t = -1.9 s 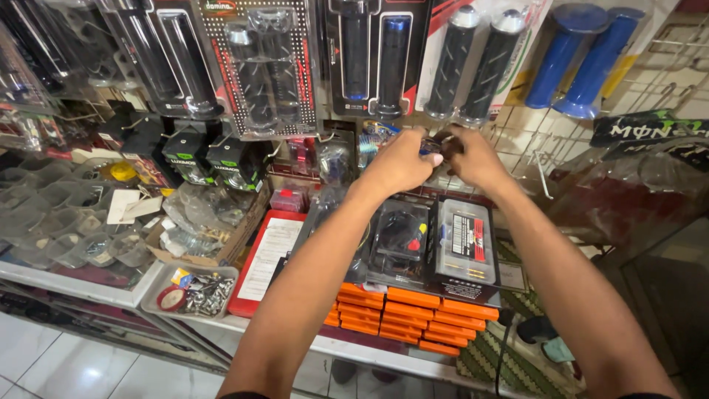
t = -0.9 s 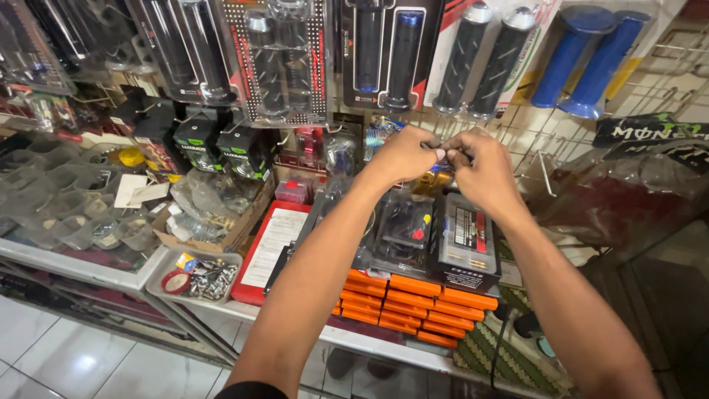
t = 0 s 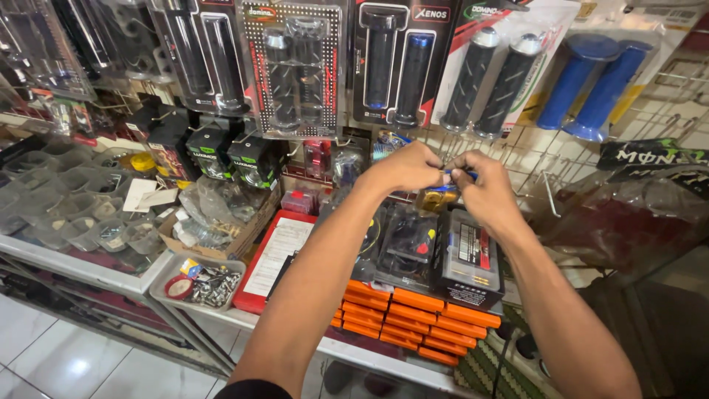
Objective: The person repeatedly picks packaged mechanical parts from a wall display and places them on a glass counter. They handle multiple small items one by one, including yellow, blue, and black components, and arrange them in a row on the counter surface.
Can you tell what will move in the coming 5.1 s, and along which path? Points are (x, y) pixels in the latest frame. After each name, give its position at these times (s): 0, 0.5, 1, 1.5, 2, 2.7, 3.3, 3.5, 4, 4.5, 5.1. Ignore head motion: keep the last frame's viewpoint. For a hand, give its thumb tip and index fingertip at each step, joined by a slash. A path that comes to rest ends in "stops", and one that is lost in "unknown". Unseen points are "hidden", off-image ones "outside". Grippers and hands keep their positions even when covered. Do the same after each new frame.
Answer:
SPEED packet of yellow parts: (441, 193) (438, 190) (440, 177) (490, 185) (343, 330) outside hidden hidden hidden hidden hidden
left hand: (444, 180)/(437, 179) (444, 177)/(440, 176) (452, 173)/(442, 177) (470, 238)/(457, 189) (350, 353)/(339, 326) outside unknown
right hand: (452, 172)/(450, 169) (451, 171)/(449, 170) (458, 156)/(454, 149) (531, 148)/(524, 154) (365, 340)/(374, 285) outside unknown

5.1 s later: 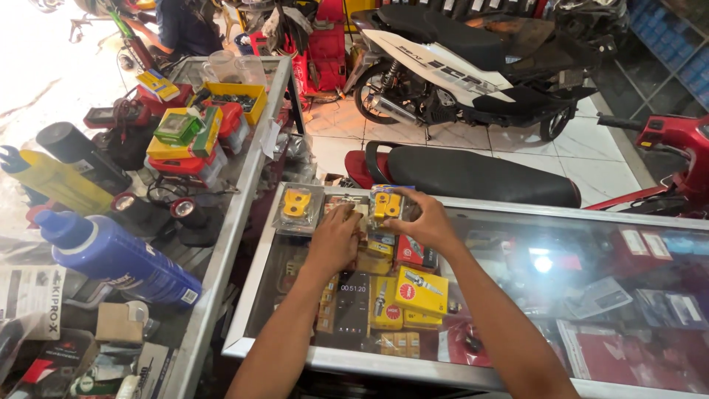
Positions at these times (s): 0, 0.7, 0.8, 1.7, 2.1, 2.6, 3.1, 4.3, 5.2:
left hand: (358, 235)/(360, 214) (358, 230)/(346, 205) (358, 228)/(345, 202) (358, 225)/(351, 210) (357, 228)/(346, 204) (366, 241)/(366, 204) (395, 273)/(398, 252) unknown
right hand: (386, 227)/(394, 195) (385, 239)/(392, 197) (386, 238)/(393, 197) (387, 234)/(391, 197) (385, 237)/(392, 193) (388, 240)/(396, 197) (483, 372)/(494, 349) unknown

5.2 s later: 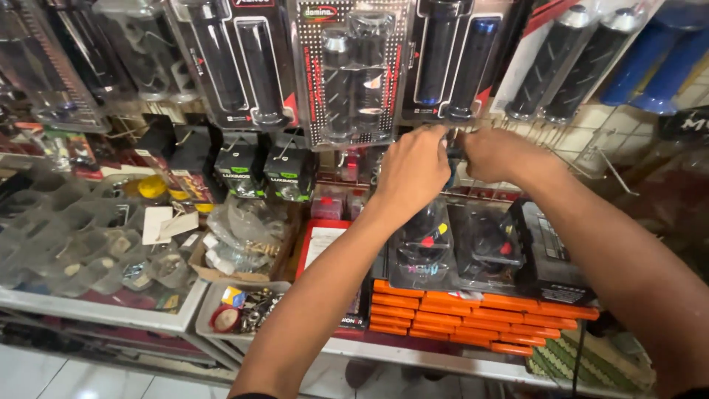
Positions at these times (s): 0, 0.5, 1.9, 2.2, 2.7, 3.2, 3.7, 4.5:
star-label packet of blue parts: (448, 178) (443, 182) (455, 152) (488, 132) (525, 204) (423, 333) outside hidden
left hand: (443, 140)/(447, 131) (467, 127)/(457, 132) (458, 114)/(439, 113) (468, 133)/(458, 122) (480, 228)/(469, 217) (435, 364)/(409, 331) outside unknown
right hand: (481, 161)/(470, 147) (462, 153)/(459, 144) (477, 123)/(471, 129) (529, 101)/(514, 112) (546, 247)/(592, 168) (451, 341)/(447, 315) outside unknown

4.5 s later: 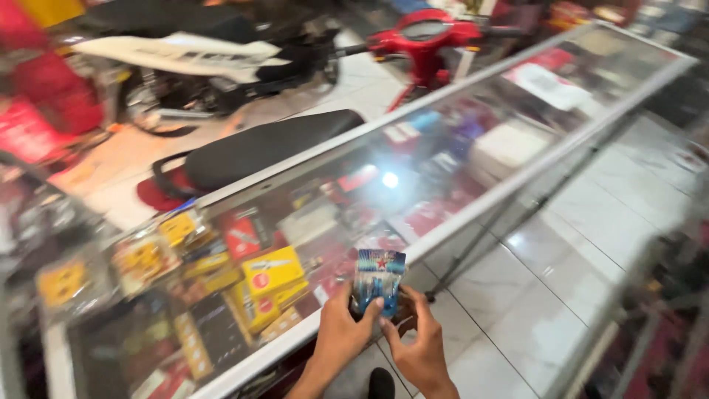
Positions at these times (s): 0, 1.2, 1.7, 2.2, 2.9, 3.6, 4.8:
star-label packet of blue parts: (379, 282) (240, 211) (218, 205) (215, 207) (223, 207) hidden hidden
left hand: (379, 300)/(364, 284) (211, 232)/(188, 213) (217, 250)/(193, 218) (224, 251)/(203, 224) (320, 293)/(319, 267) outside unknown
right hand: (383, 320)/(398, 287) (259, 230)/(242, 200) (239, 222)/(224, 196) (252, 232)/(233, 197) (346, 310)/(343, 287) outside unknown

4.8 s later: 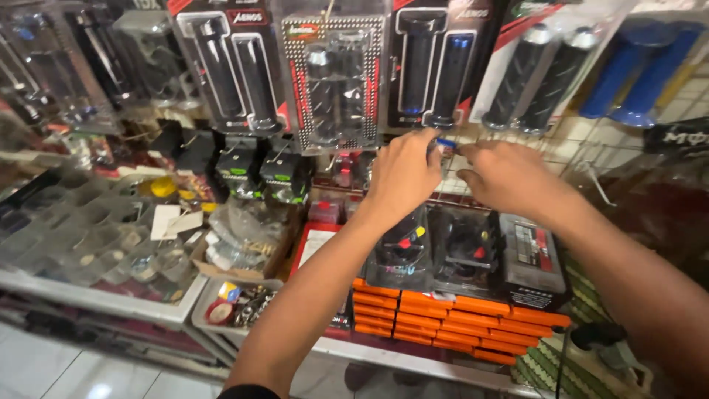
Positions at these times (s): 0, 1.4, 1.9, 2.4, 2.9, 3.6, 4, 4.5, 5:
SPEED packet of blue parts: (445, 149) (425, 166) (427, 169) (429, 167) (429, 163) (454, 194) (431, 268) outside outside
left hand: (438, 149)/(437, 132) (434, 142)/(434, 139) (438, 143)/(421, 135) (438, 142)/(440, 139) (428, 137)/(432, 142) (450, 193)/(448, 194) (424, 288)/(419, 276) outside outside
right hand: (465, 178)/(462, 152) (446, 165)/(445, 152) (447, 155)/(439, 145) (450, 142)/(445, 144) (448, 133)/(441, 140) (473, 158)/(464, 157) (444, 298)/(442, 256) outside outside

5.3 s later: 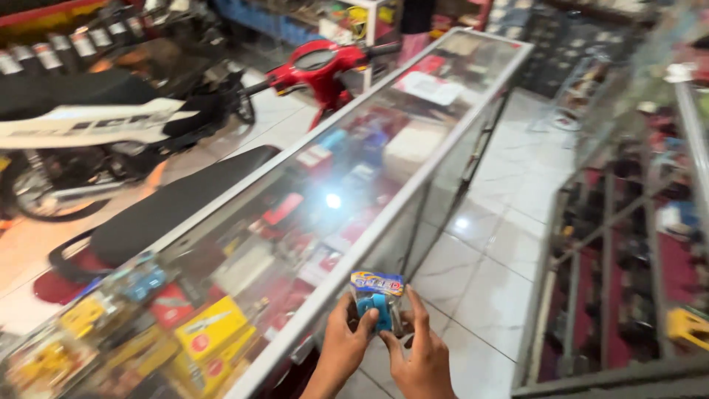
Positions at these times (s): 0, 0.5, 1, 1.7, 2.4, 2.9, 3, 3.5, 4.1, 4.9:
SPEED packet of blue parts: (377, 303) (244, 292) (140, 255) (110, 264) (111, 274) (113, 273) (113, 273) hidden hidden hidden
left hand: (376, 313)/(370, 302) (256, 303)/(249, 298) (134, 302)/(121, 271) (106, 305)/(75, 282) (109, 309)/(80, 285) (198, 303)/(189, 283) (232, 307)/(226, 286) (308, 322)/(314, 314) outside unknown
right hand: (382, 335)/(410, 287) (266, 318)/(245, 272) (166, 277)/(142, 246) (138, 280)/(114, 250) (143, 292)/(125, 247) (248, 295)/(242, 277) (286, 299)/(283, 286) outside/(468, 396) outside unknown

